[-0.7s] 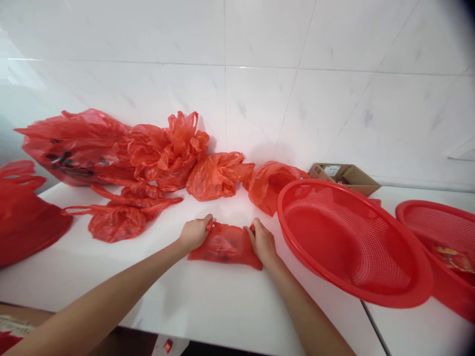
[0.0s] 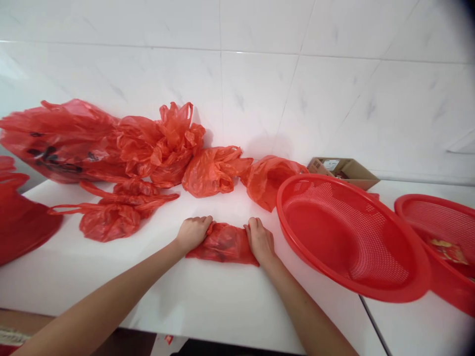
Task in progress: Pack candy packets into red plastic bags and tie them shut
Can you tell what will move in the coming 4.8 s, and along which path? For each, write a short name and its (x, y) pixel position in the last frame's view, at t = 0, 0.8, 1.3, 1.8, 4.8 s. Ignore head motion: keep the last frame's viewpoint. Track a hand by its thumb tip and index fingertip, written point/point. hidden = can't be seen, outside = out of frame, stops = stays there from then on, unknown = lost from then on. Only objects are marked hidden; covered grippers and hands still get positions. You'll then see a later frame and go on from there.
red plastic bag of candy: (224, 244) (222, 242) (226, 250) (114, 262) hidden
left hand: (211, 223)/(207, 226) (195, 224)/(192, 229) (226, 234)/(227, 232) (90, 251)/(110, 246) (283, 173)/(281, 168)
right hand: (248, 226)/(250, 229) (262, 233)/(254, 229) (256, 224)/(258, 224) (253, 226)/(256, 224) (398, 271)/(389, 243)

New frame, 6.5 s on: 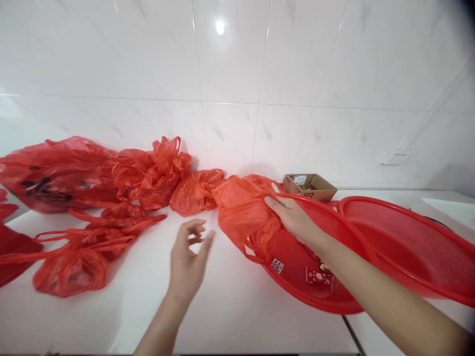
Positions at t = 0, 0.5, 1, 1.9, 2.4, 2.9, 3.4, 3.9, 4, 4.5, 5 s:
red plastic bag: (247, 216) (230, 264) (199, 280) (208, 288) (211, 286) (206, 300) (213, 298) (223, 295) (220, 294) (226, 288) (225, 290)
red and yellow snack packet: (313, 245) (313, 245) (313, 245) (313, 245) (313, 245) (311, 243) (310, 223) (222, 275) (221, 269) (220, 265) (220, 265)
red polka-dot candy packet: (319, 278) (319, 278) (319, 278) (319, 278) (319, 278) (319, 278) (319, 278) (319, 278) (319, 278) (319, 278) (312, 252)
left hand: (210, 232)/(204, 223) (214, 261)/(224, 265) (149, 276)/(150, 277) (190, 254)/(193, 251) (188, 267)/(188, 252) (180, 279)/(185, 268) (178, 269)/(182, 264) (197, 272)/(200, 259) (193, 272)/(196, 259) (195, 270)/(195, 254) (195, 272)/(193, 256)
right hand: (265, 197)/(261, 208) (255, 230)/(250, 223) (246, 300)/(236, 296) (244, 314)/(230, 325) (231, 314)/(213, 283) (310, 250)/(292, 228) (303, 229)/(304, 226) (225, 279)/(217, 262) (237, 262)/(227, 252) (323, 285)/(315, 268) (319, 256)/(323, 261)

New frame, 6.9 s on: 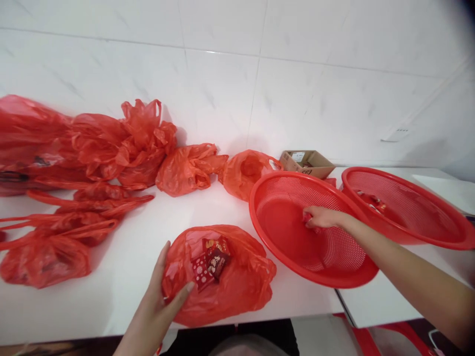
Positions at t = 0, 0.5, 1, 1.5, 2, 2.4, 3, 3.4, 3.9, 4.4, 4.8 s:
red plastic bag: (219, 275) (208, 276) (192, 271) (197, 248) (203, 258) (188, 266) (201, 269) (192, 263) (193, 273) (196, 255) (197, 251)
small red and white patterned candy packet: (307, 219) (232, 270) hidden hidden hidden hidden hidden hidden hidden hidden hidden
left hand: (191, 275)/(166, 243) (165, 266)/(157, 264) (43, 238)/(58, 251) (196, 214)/(200, 166) (208, 188)/(204, 207) (200, 225)/(194, 238) (180, 227)/(199, 210) (153, 223)/(156, 239) (190, 215)/(191, 221) (188, 217)/(184, 219) (189, 218)/(182, 217)
right hand: (305, 226)/(305, 223) (239, 273)/(226, 253) (285, 222)/(276, 218) (208, 168)/(195, 152) (225, 189)/(216, 184) (199, 248)/(188, 246) (209, 218)/(209, 230) (230, 230)/(233, 244) (206, 259)/(204, 246) (221, 236)/(214, 231) (225, 244)/(221, 246)

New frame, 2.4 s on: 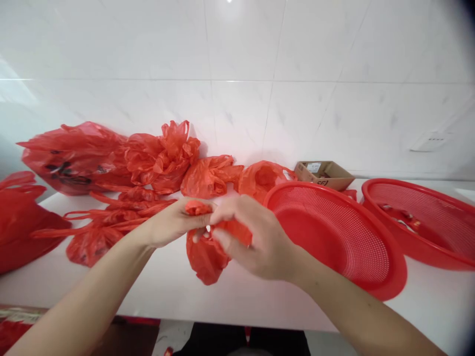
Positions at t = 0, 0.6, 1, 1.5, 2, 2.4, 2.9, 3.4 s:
red plastic bag: hidden (217, 260) (208, 259) (210, 269) (213, 252) (213, 247) (213, 241) (214, 242)
left hand: (220, 219)/(215, 230) (203, 222)/(219, 209) (180, 220)/(180, 234) (209, 217)/(209, 223) (206, 220)/(203, 222) (207, 221)/(201, 220) (206, 209)/(199, 220) (196, 211)/(194, 227)
right hand: (221, 231)/(214, 228) (227, 215)/(227, 226) (244, 230)/(246, 245) (221, 257)/(220, 246) (236, 238)/(229, 233) (239, 247)/(235, 249) (234, 251)/(242, 252) (232, 249)/(236, 252)

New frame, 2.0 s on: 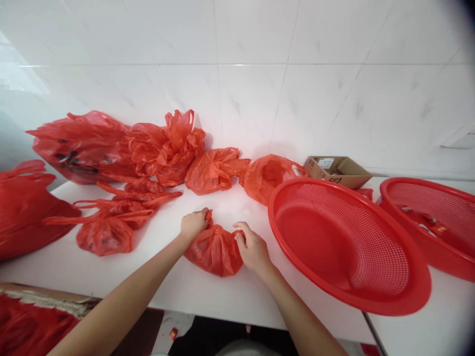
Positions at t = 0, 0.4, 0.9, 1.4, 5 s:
red plastic bag: (215, 249) (217, 247) (216, 248) (214, 253) (113, 246)
red plastic colander basket: (347, 244) (347, 244) (347, 244) (347, 244) (324, 245)
left hand: (210, 213)/(206, 215) (210, 215)/(205, 213) (209, 203)/(203, 213) (200, 205)/(197, 221) (284, 231)/(279, 220)
right hand: (239, 234)/(233, 228) (242, 243)/(239, 244) (237, 247)/(245, 249) (235, 246)/(239, 248) unknown

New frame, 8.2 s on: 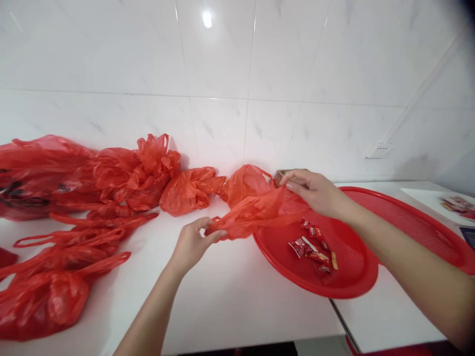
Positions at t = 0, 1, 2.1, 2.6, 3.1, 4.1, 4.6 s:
red plastic bag: (251, 215) (205, 247) (202, 272) (224, 329) (227, 316) (229, 293) (213, 312)
red candy packet with white edges: (299, 247) (299, 247) (299, 247) (293, 234) (223, 279) (234, 272) (234, 272)
small red wrapped candies: (312, 230) (312, 230) (312, 230) (312, 230) (312, 230) (293, 218) (227, 279)
left hand: (225, 229)/(214, 237) (184, 304)/(185, 307) (164, 275)/(164, 254) (186, 303)/(196, 287) (205, 285)/(210, 258) (188, 312)/(185, 314) (176, 280)/(186, 271)
right hand: (283, 185)/(280, 189) (207, 276)/(201, 277) (252, 280)/(243, 257) (294, 243)/(286, 237) (225, 281)/(216, 283) (288, 219)/(285, 216) (238, 282)/(221, 273)

